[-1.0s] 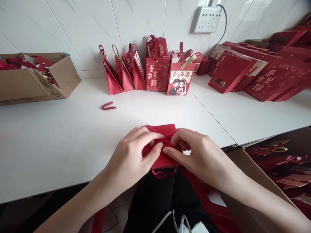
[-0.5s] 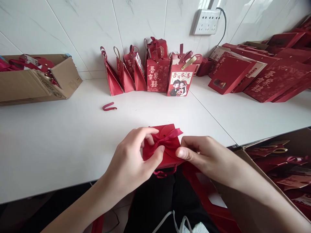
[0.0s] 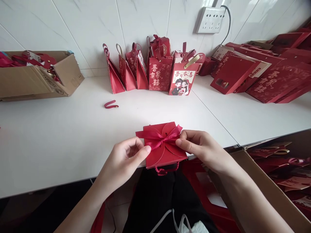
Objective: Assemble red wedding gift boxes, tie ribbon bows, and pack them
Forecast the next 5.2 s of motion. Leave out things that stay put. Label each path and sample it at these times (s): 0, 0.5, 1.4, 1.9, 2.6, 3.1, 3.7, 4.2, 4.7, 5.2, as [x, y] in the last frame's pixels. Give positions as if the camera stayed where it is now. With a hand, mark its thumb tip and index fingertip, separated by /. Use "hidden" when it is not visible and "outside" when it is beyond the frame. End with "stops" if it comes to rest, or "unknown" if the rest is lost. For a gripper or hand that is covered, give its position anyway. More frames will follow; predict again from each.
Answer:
red gift box with rope handles: [163, 146] [165, 146] [169, 149] [168, 150] [168, 149] [169, 148] [167, 146] [163, 147] [162, 146] [154, 144]
red satin ribbon bow: [162, 140] [163, 139] [166, 138] [168, 137] [169, 136] [167, 136] [165, 134] [162, 138] [163, 138] [156, 136]
left hand: [149, 143]/[138, 157] [146, 141]/[138, 156] [153, 138]/[154, 145] [159, 140]/[167, 136] [162, 137]/[163, 138] [163, 137]/[164, 124] [160, 135]/[152, 119] [144, 141]/[134, 158] [140, 140]/[136, 153] [126, 132]/[113, 121]
right hand: [174, 139]/[186, 150] [178, 138]/[189, 149] [157, 130]/[163, 132] [158, 122]/[157, 124] [170, 116]/[172, 118] [162, 113]/[162, 115] [177, 133]/[188, 145] [176, 134]/[188, 146] [182, 133]/[190, 144] [183, 152]/[172, 151]

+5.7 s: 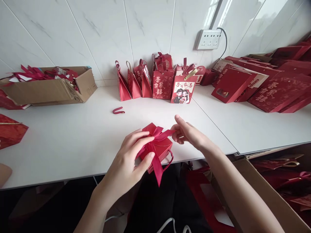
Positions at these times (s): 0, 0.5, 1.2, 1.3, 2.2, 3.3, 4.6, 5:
red gift box with rope handles: [156, 146] [157, 145] [157, 146] [157, 146] [154, 146] [156, 145] [186, 154] [210, 163]
red satin ribbon bow: [155, 139] [155, 141] [156, 141] [155, 141] [152, 144] [153, 143] [199, 166] [224, 178]
left hand: [150, 152]/[155, 138] [150, 154]/[157, 140] [148, 156]/[160, 146] [148, 155]/[161, 147] [135, 142]/[133, 154] [138, 140]/[134, 155] [207, 208]/[224, 216] [212, 217]/[237, 232]
right hand: [172, 117]/[174, 135] [173, 152]/[180, 170] [185, 154]/[189, 163] [181, 129]/[186, 143] [153, 176]/[148, 163] [169, 131]/[176, 145] [192, 166]/[228, 138] [205, 175]/[266, 148]

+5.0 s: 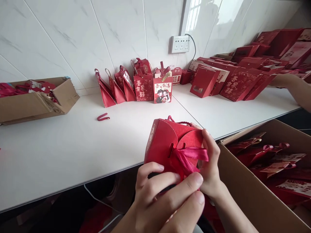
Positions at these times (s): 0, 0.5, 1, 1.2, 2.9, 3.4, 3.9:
red gift box with rope handles: [175, 149] [199, 146] [278, 155] [275, 153] outside hidden hidden
red satin ribbon bow: [185, 159] [197, 147] [290, 132] outside hidden hidden hidden
left hand: [175, 190]/[191, 196] [154, 137]/[157, 131] [184, 145]/[183, 131] [182, 145]/[182, 131] [186, 143]/[185, 129] [185, 142]/[183, 133] [174, 130]/[175, 131]
right hand: [176, 161]/[207, 130] [195, 162]/[229, 133] outside/[265, 146] [308, 170]/[286, 148] outside unknown

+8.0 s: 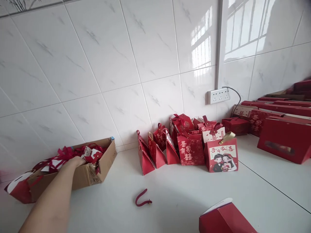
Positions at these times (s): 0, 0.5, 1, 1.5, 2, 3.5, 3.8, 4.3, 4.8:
long red satin ribbon: hidden [65, 143] [107, 103] hidden hidden outside outside outside outside

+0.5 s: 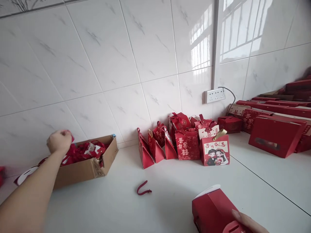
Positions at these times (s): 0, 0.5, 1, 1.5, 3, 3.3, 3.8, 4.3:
red gift box with double-happiness label: hidden outside outside outside [205, 229] outside outside outside
long red satin ribbon: [71, 138] [120, 104] hidden outside outside outside outside outside
left hand: [69, 129]/[68, 131] [112, 90]/[114, 71] unknown

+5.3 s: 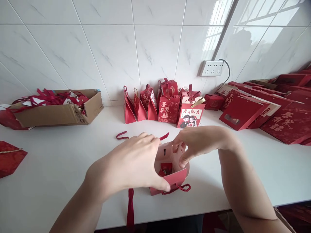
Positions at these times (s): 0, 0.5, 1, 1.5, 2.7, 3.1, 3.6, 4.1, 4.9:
red gift box with double-happiness label: [169, 171] [171, 171] [171, 170] [170, 176] [167, 174] [167, 175] [167, 177] stops
long red satin ribbon: [131, 197] [132, 196] [128, 190] [136, 186] [118, 187] [123, 186] [131, 184] [132, 181] [132, 180]
left hand: [167, 186]/[155, 159] [166, 173]/[162, 159] [153, 162]/[143, 160] [168, 166]/[157, 156] [140, 152]/[142, 155] [133, 174]/[138, 176] [135, 180]/[142, 174] [137, 177]/[146, 174] [142, 169]/[143, 175]
right hand: [180, 164]/[183, 161] [170, 141]/[182, 155] [173, 151]/[190, 155] [172, 170]/[183, 169] [170, 158]/[169, 156] [167, 157]/[171, 158] [164, 161]/[173, 163] [162, 158]/[165, 169] [155, 159]/[163, 167]

